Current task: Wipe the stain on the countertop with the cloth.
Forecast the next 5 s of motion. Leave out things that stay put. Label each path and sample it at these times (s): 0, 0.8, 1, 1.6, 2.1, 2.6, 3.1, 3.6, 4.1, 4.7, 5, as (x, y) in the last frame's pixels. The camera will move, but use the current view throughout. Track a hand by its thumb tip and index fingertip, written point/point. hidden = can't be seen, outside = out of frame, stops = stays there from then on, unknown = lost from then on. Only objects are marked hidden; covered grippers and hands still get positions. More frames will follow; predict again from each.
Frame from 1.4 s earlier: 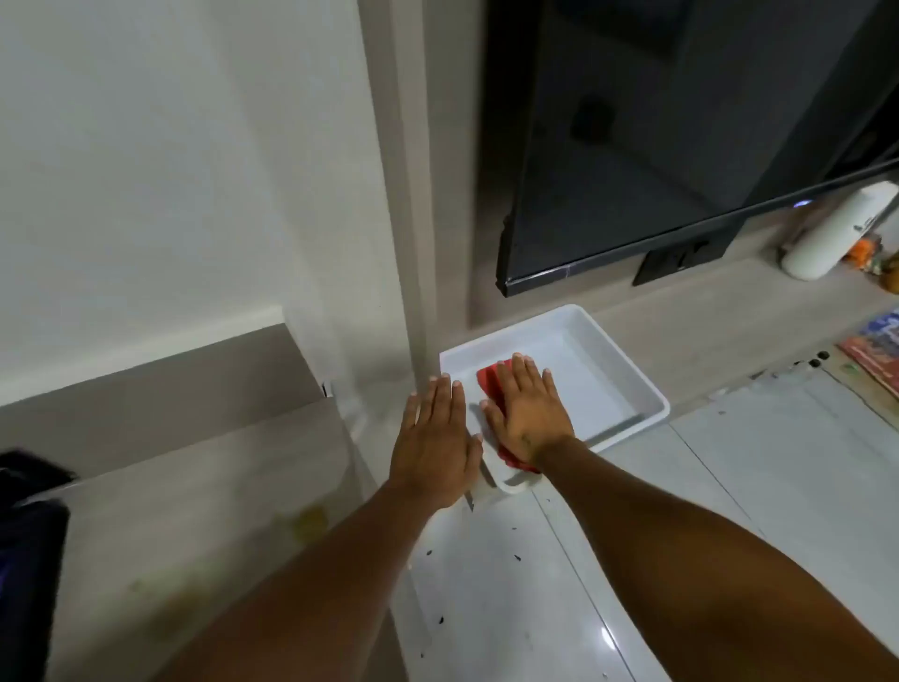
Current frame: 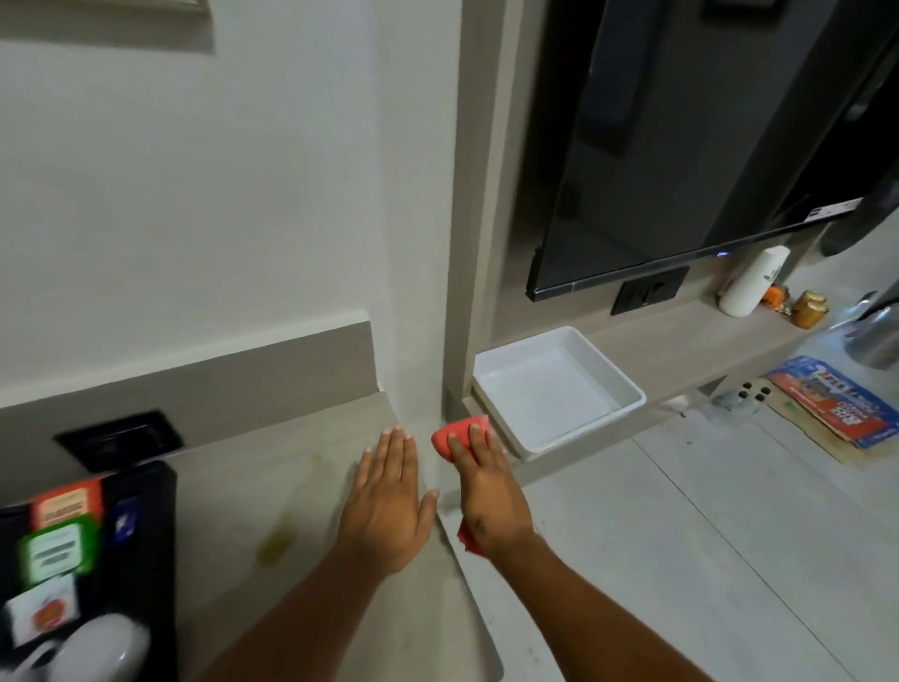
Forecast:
red cloth: (471, 478) (431, 622) (404, 622) (405, 584) (390, 499) (371, 472) (357, 464) (349, 466) (320, 480) (304, 491) (271, 523)
left hand: (435, 486)/(409, 437) outside/(232, 654) outside/(228, 649) outside/(231, 648) outside/(231, 646) outside/(230, 641) outside/(231, 644) stops
right hand: (456, 515)/(454, 427) (406, 592)/(423, 553) (382, 605)/(403, 559) (380, 572)/(399, 527) (371, 492)/(384, 458) (353, 465)/(358, 435) (342, 459)/(334, 429) (336, 463)/(322, 443) (293, 495)/(282, 485) (279, 508)/(262, 504) (234, 554)/(222, 549)

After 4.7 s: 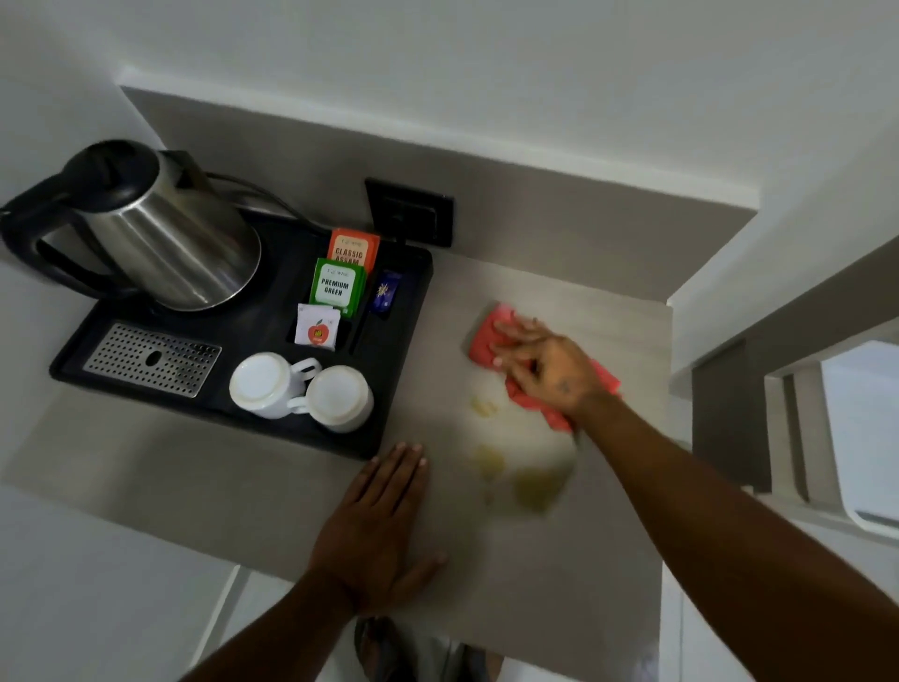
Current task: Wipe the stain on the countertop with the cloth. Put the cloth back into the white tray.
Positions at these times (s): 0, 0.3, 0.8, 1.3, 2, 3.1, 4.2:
red cloth: (537, 366) (495, 377) (505, 416) (551, 458) (493, 520) (588, 577) (872, 434)
left hand: (442, 550)/(423, 457) (440, 547)/(422, 458) (443, 546)/(421, 457) (432, 539)/(419, 463) (386, 515)/(392, 463) (434, 521)/(424, 456) (873, 438)/(848, 372)
right hand: (506, 365)/(493, 351) (454, 382)/(445, 369) (461, 415)/(455, 398) (509, 433)/(507, 415) (473, 478)/(491, 451) (561, 561)/(566, 513) (849, 418)/(894, 381)

